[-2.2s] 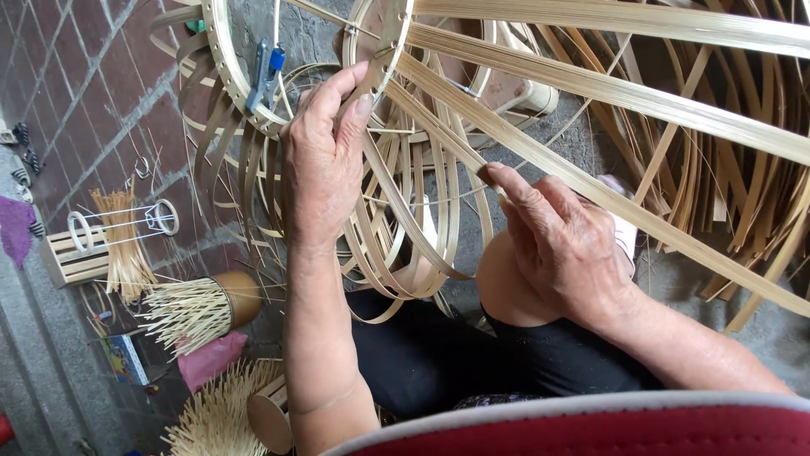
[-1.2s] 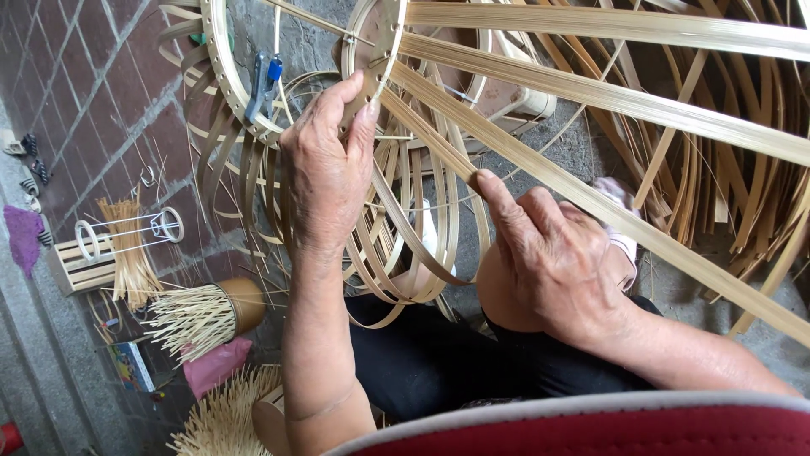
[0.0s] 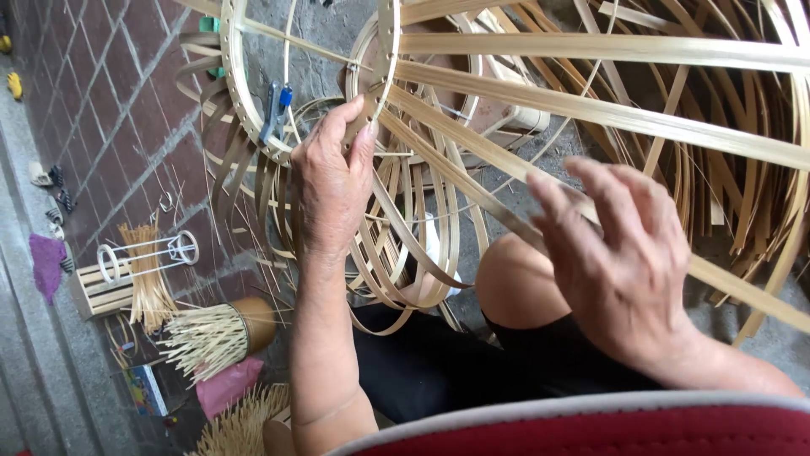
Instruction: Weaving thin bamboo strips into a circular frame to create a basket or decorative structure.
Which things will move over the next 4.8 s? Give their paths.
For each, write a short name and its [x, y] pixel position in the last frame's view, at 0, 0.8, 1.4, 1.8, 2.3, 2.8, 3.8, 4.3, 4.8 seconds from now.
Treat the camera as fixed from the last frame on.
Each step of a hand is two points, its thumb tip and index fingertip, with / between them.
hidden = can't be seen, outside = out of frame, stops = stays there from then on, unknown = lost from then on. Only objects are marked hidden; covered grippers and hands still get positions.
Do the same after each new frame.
round bamboo frame with curved ribs: [319, 82] [317, 77] [317, 83] [310, 82] [281, 68] [283, 131] [285, 114] [297, 95] [326, 88]
long thin bamboo strip: [506, 215] [518, 230] [492, 213] [521, 210] [549, 221] [535, 264] [532, 242] [561, 191] [556, 181]
left hand: [370, 128]/[358, 100] [370, 128]/[357, 101] [370, 132]/[357, 105] [364, 135]/[353, 107] [305, 127]/[297, 95] [304, 195]/[293, 166] [330, 138]/[323, 159] [334, 116]/[337, 121] [337, 124]/[340, 129]
right hand: [525, 223]/[528, 178] [560, 192]/[530, 150] [526, 258]/[512, 208] [538, 233]/[518, 193] [476, 425]/[447, 396] outside [512, 408]/[509, 400] [588, 277]/[590, 272] [623, 179]/[631, 186]

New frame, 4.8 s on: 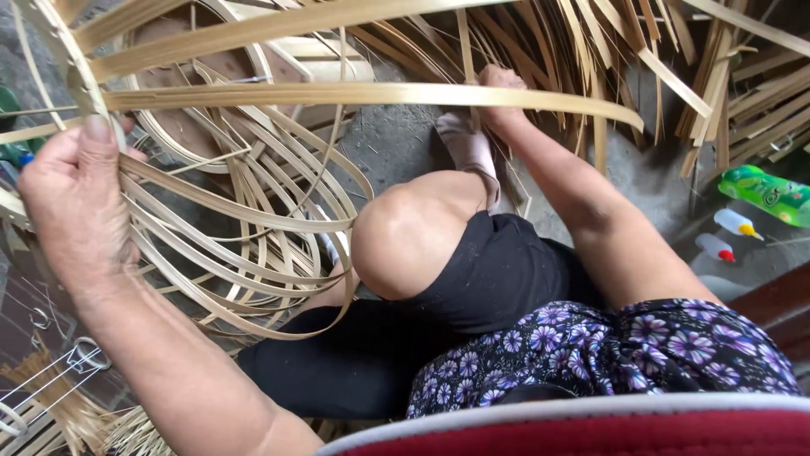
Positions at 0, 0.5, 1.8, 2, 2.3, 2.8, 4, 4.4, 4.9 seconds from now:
round bamboo frame with curved ribs: [63, 89] [61, 93] [78, 92] [80, 87] [82, 89] [88, 94] [84, 93] [62, 86] [14, 99]
long thin bamboo strip: [380, 94] [375, 92] [372, 89] [377, 82] [372, 81] [370, 86] [370, 86] [378, 72] [374, 44]
long thin bamboo strip: hidden hidden hidden hidden hidden hidden [490, 63] [475, 91] [457, 98]
left hand: [100, 122]/[123, 132] [99, 126]/[124, 136] [97, 134]/[120, 138] [95, 133]/[121, 138] [98, 133]/[122, 139] [98, 131]/[118, 143] [92, 137]/[109, 137] [100, 100]/[124, 116] [102, 72]/[129, 111]
right hand: [470, 81]/[479, 85] [500, 66]/[503, 62] [520, 68]/[522, 75] [524, 61]/[522, 63] [508, 71]/[511, 69] [520, 79]/[520, 80] [518, 80]/[527, 84] [534, 136]/[517, 132] [493, 139]/[474, 117]

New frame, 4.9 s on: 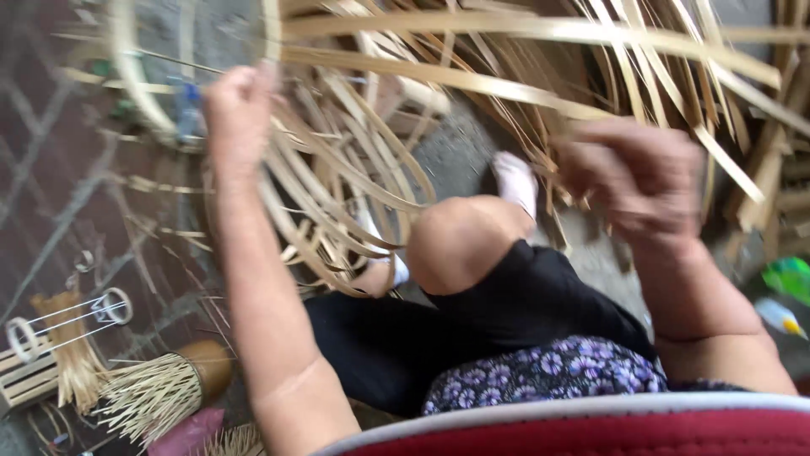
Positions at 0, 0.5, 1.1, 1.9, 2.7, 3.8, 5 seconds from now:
round bamboo frame with curved ribs: [209, 70] [212, 89] [221, 87] [220, 83] [222, 84] [227, 92] [228, 94]
long thin bamboo strip: [475, 82] [504, 105] [501, 105] [509, 108] [510, 112] [498, 113] [485, 112]
long thin bamboo strip: [547, 127] [416, 138] [435, 138] [468, 154] [475, 156] [465, 157] [450, 146]
left hand: [272, 63]/[275, 96] [256, 86]/[277, 97] [269, 86]/[291, 96] [270, 86]/[290, 95] [265, 87]/[291, 104] [269, 92]/[288, 93] [271, 94]/[289, 94]
right hand: [569, 165]/[557, 145] [423, 158]/[405, 130] [400, 141]/[382, 112] [400, 145]/[377, 114] [400, 143]/[379, 115] [390, 148]/[371, 120] [398, 139]/[384, 118]

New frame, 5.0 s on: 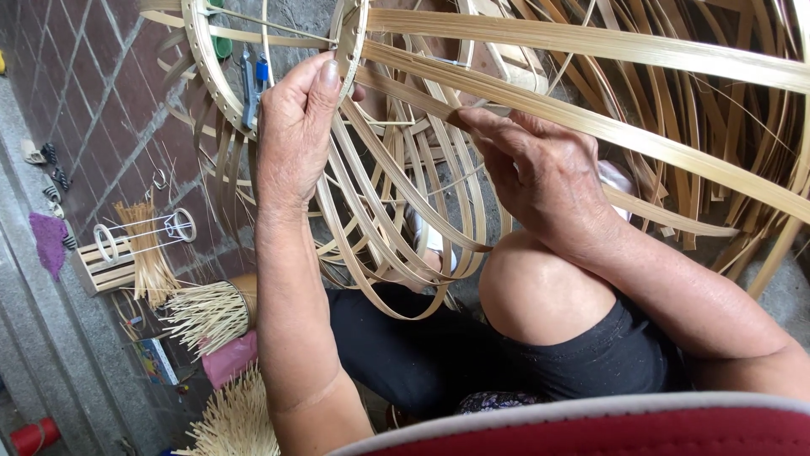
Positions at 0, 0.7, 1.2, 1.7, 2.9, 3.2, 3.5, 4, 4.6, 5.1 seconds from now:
round bamboo frame with curved ribs: [285, 57] [284, 58] [283, 51] [287, 38] [261, 141] [253, 139] [249, 123] [238, 133] [239, 120] [252, 135]
long thin bamboo strip: [601, 127] [598, 128] [611, 133] [613, 133] [587, 177] [593, 210] [599, 242] [548, 204] [554, 250] [528, 236]
long thin bamboo strip: [544, 165] [554, 187] [559, 187] [566, 184] [524, 216] [521, 234] [527, 254] [512, 269] [515, 268] [499, 266]
left hand: [336, 65]/[356, 59] [340, 69]/[355, 59] [344, 69]/[354, 54] [345, 81]/[353, 53] [206, 257]/[198, 240] [211, 242]/[204, 225] [216, 233]/[208, 217] [225, 225]/[216, 212] [220, 222]/[215, 208] [226, 220]/[221, 206]
right hand: [480, 143]/[468, 114] [469, 154]/[453, 118] [463, 151]/[447, 118] [469, 149]/[453, 113] outside [353, 455]/[341, 445] [382, 327]/[364, 319] [376, 210]/[363, 193] [383, 152]/[376, 121] [374, 194]/[373, 173]

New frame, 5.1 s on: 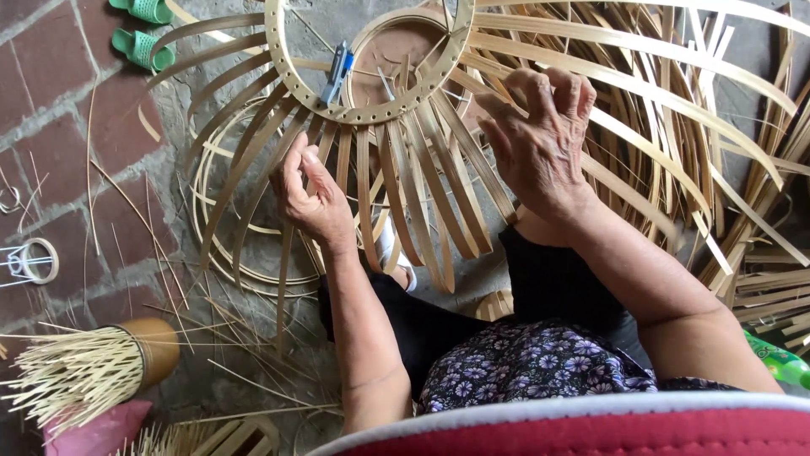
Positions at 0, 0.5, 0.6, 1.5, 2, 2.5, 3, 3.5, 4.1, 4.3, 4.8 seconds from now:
round bamboo frame with curved ribs: [367, 66] [358, 62] [358, 60] [376, 54] [380, 47] [383, 46] [374, 56] [385, 60] [387, 88] [386, 95] [391, 95]
long thin bamboo strip: [620, 133] [643, 130] [645, 127] [635, 111] [641, 111] [636, 112] [633, 114] [652, 113] [643, 114] [644, 107] [647, 109]
long thin bamboo strip: [589, 167] [586, 155] [575, 149] [582, 144] [592, 149] [593, 150] [592, 155] [601, 145] [597, 142] stops
left hand: [304, 152]/[301, 136] [306, 148]/[299, 131] [303, 147]/[296, 130] [408, 87]/[409, 68] [428, 84]/[429, 68] [429, 85]/[429, 74] [416, 84]/[416, 72] [404, 78]/[408, 60] [406, 89]/[409, 77] [388, 96]/[394, 79] [390, 91]/[389, 74]
right hand: [482, 121]/[485, 102] [466, 161]/[466, 117] [472, 152]/[467, 113] [489, 144]/[474, 104] [491, 144]/[476, 101] [489, 142]/[470, 104] [490, 142]/[468, 106] [476, 170]/[477, 132] [472, 184]/[461, 138] [477, 174]/[459, 137] [474, 176]/[464, 136]

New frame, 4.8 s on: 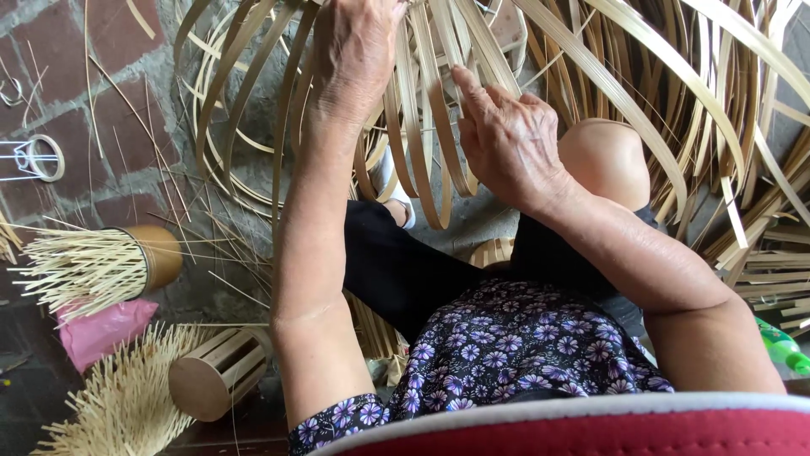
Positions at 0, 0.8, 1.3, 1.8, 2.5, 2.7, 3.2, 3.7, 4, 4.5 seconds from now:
round bamboo frame with curved ribs: [386, 10] outside outside outside outside outside outside outside outside outside
left hand: [389, 8]/outside outside outside outside outside outside outside outside outside outside

